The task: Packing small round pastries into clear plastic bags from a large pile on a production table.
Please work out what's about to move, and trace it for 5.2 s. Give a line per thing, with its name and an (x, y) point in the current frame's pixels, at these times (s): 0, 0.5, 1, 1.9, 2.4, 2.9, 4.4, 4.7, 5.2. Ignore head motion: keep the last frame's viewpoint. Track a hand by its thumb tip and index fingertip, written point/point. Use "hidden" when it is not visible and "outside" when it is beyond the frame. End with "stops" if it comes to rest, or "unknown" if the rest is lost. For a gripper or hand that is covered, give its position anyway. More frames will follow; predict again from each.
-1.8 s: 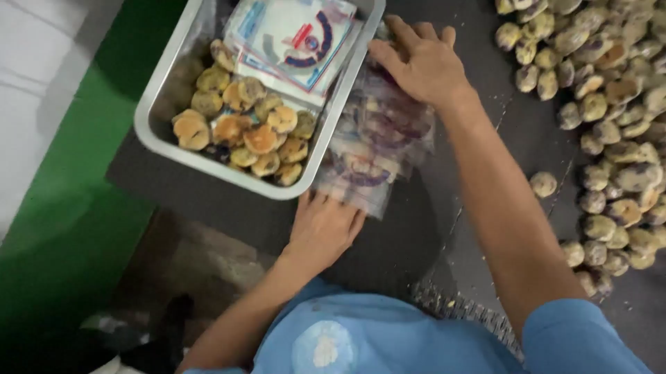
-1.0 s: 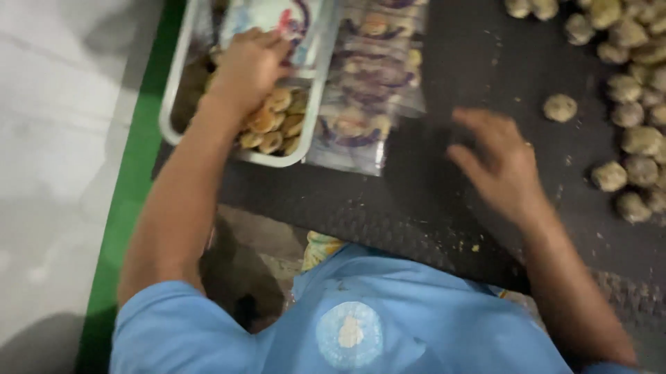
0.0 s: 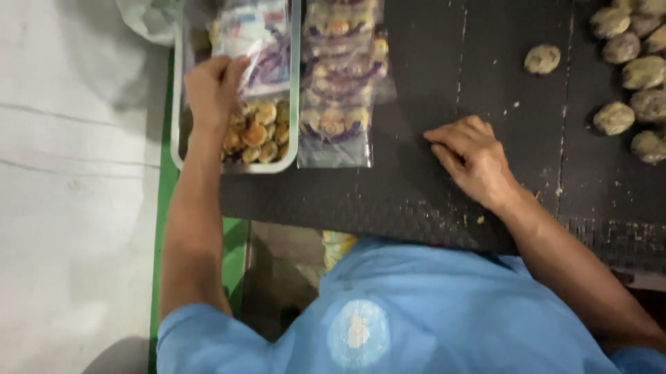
clear printed plastic bag: (256, 52) (369, 126) (472, 131) (467, 95) (448, 122) (450, 120) (460, 107) stops
round yellow pastry: (614, 118) (614, 118) (614, 118) (614, 118) (614, 118) (614, 118) (614, 118) (620, 146) (493, 159)
left hand: (244, 62)/(224, 90) (386, 161)/(361, 163) (510, 172)/(495, 178) (474, 148)/(482, 147) (448, 173)/(465, 150) (457, 157)/(459, 138) (480, 154)/(486, 125) (488, 156)/(495, 125) (486, 146)/(495, 124)
right hand: (434, 149)/(427, 140) (422, 154)/(434, 108) (507, 161)/(511, 166) unknown

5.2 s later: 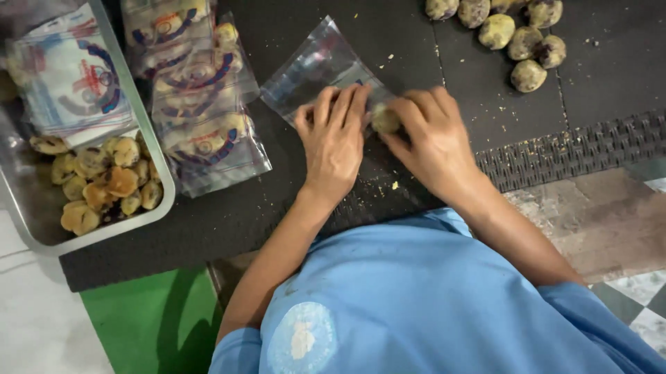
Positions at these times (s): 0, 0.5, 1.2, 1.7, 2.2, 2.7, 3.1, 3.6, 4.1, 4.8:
clear printed plastic bag: (325, 81) (309, 78) (303, 75) (313, 73) (317, 66) (332, 57) (331, 66) (332, 69) (328, 69) (319, 69)
round yellow pastry: (385, 118) (346, 87) (334, 82) (328, 33) (311, 29) (337, 22) (329, 31) (335, 37) (324, 40) (317, 42)
round purple-flecked pastry: (441, 7) (441, 7) (441, 7) (441, 7) (404, 55) (372, 98) hidden hidden hidden hidden
round yellow pastry: (496, 31) (496, 31) (496, 31) (496, 31) (496, 31) (496, 31) (470, 53) (374, 108) hidden hidden
round purple-flecked pastry: (473, 11) (473, 11) (473, 11) (473, 11) (473, 11) (473, 11) (473, 11) (473, 11) (445, 39) (382, 100)
left hand: (368, 111)/(368, 87) (343, 114)/(342, 78) (318, 107)/(322, 104) (296, 109)/(294, 76) (331, 117)/(336, 82) (358, 100)/(355, 69) (354, 100)/(360, 71) (364, 101)/(362, 73) (368, 104)/(374, 87) (365, 102)/(367, 88)
right hand: (386, 133)/(393, 104) (361, 93)/(360, 82) (365, 93)/(363, 100) (369, 101)/(342, 53) unknown

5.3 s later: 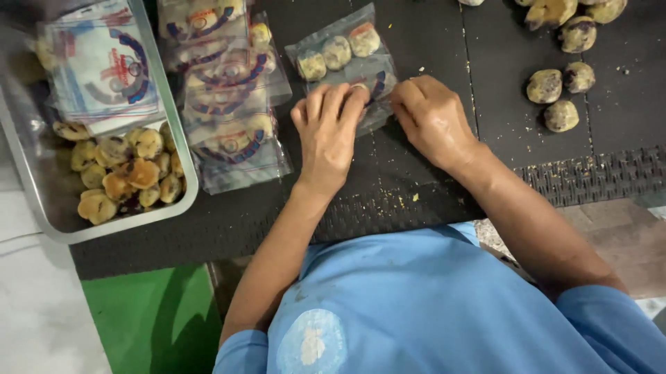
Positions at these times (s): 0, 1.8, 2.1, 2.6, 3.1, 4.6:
clear printed plastic bag: (344, 71) outside outside outside stops
clear printed plastic bag: (104, 66) (104, 66) (104, 66) (97, 48) (97, 53) (385, 83)
left hand: (364, 110)/(365, 92) outside (130, 61)/(136, 89) (149, 95)/(150, 89) (89, 53)/(96, 70) (411, 127)/(405, 146)
right hand: (394, 100)/(397, 97) outside outside (267, 130)/(249, 110) (335, 143)/(331, 139) (548, 14)/outside

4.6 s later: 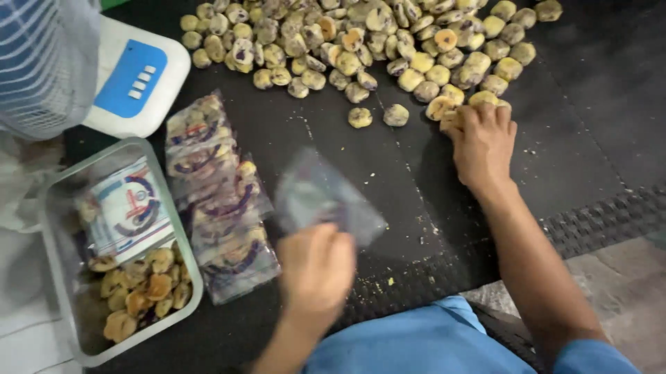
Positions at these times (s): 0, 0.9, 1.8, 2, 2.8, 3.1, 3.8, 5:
clear printed plastic bag: (325, 203) (342, 212) (329, 199) (334, 198) (339, 191) (340, 195) (341, 195) (321, 195)
round browned pastry: (452, 123) (420, 147) (384, 209) (376, 215) hidden hidden hidden hidden
round yellow pastry: (487, 195) (487, 195) (487, 195) (487, 195) (459, 182) (448, 177) (395, 223) hidden
round purple-flecked pastry: (469, 174) (469, 174) (469, 174) (469, 174) (465, 172) (464, 181) (421, 192) (421, 192)
round purple-flecked pastry: hidden (481, 134) (481, 134) (481, 134) (481, 134) (481, 134) (481, 134) (374, 222)
left hand: (340, 236)/(342, 249) (358, 241)/(366, 223) (360, 228)/(357, 207) (363, 226)/(361, 202) (351, 225)/(367, 200) (350, 225)/(367, 202) (368, 219)/(366, 198) (354, 219)/(355, 200)
right hand: (450, 128)/(463, 111) (423, 155)/(420, 141) (381, 215)/(379, 199) (382, 219)/(378, 209) (453, 181)/(461, 153) (445, 179)/(452, 170) (392, 235)/(404, 217) (369, 242)/(384, 213)

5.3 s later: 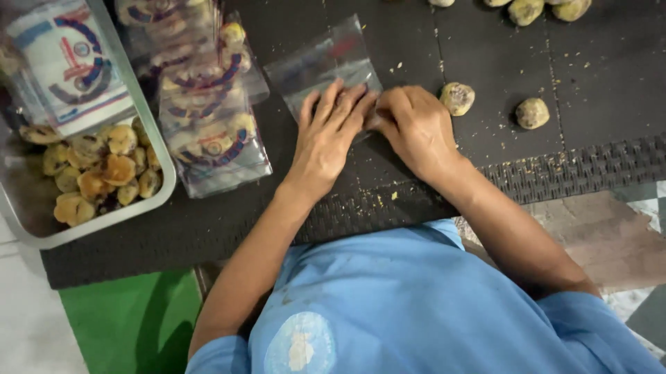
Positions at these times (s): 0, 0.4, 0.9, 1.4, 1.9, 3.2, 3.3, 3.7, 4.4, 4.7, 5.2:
clear printed plastic bag: (326, 79) (335, 88) (334, 84) (336, 77) (348, 80) (336, 74) (337, 75) (336, 76) (325, 76) (310, 71) (312, 71)
round browned pastry: hidden hidden (308, 103) (301, 53) (308, 86) (293, 86) (294, 86) (294, 85) (285, 82) (272, 74) (271, 59)
round yellow pastry: hidden hidden (332, 94) (327, 45) (329, 66) (312, 62) (312, 62) (314, 64) (307, 64) (293, 56) (296, 47)
round purple-flecked pastry: (457, 99) (457, 99) (457, 99) (457, 99) (456, 102) (371, 105) (373, 107) hidden hidden hidden hidden
round purple-flecked pastry: (380, 118) (362, 104) (359, 81) (359, 42) (353, 47) (335, 44) (336, 43) (339, 48) (333, 49) (320, 41) (325, 33)
round pale pastry: outside outside outside outside hidden hidden hidden hidden (376, 108) (352, 86) (342, 62)
round yellow pastry: (526, 10) (526, 10) (526, 10) (526, 10) (526, 10) outside (476, 22) (406, 127) (369, 105) (346, 92) (315, 74)
left hand: (365, 124)/(373, 94) (344, 134)/(337, 96) (317, 116)/(323, 113) (309, 113)/(312, 75) (372, 123)/(375, 87) (376, 112)/(375, 79) (381, 117)/(376, 85) (367, 116)/(374, 92) (362, 118)/(363, 94) (345, 117)/(342, 93) (311, 119)/(315, 98)
right hand: (370, 118)/(382, 104) (375, 130)/(380, 113) (378, 112)/(370, 101) (372, 118)/(363, 60) (449, 102)/(460, 82) (508, 6)/outside unknown

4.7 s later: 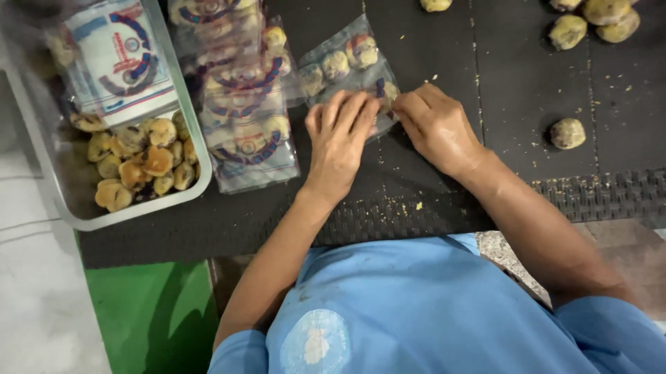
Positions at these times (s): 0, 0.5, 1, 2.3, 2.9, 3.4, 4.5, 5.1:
clear printed plastic bag: (346, 78) (349, 79) (352, 113) outside outside stops
clear printed plastic bag: (121, 57) (121, 57) (121, 57) (106, 44) (106, 52) (342, 127) (372, 58) (368, 124)
round browned pastry: (310, 79) (313, 65) hidden hidden hidden hidden hidden hidden
round pale pastry: (387, 96) (381, 72) hidden hidden hidden hidden hidden hidden
round yellow pastry: (381, 102) (352, 82) hidden hidden hidden hidden hidden hidden
left hand: (378, 126)/(377, 102) (346, 125)/(351, 106) (316, 72)/(321, 82) (147, 79)/(127, 60) (129, 76)/(133, 87) (330, 122)/(328, 129) (428, 115)/(422, 112) (374, 164)/(385, 149)
right hand: (398, 110)/(398, 105) (395, 113)/(385, 96) (388, 126)/(370, 127) outside (342, 120)/(331, 114) (375, 126)/(370, 128) outside outside

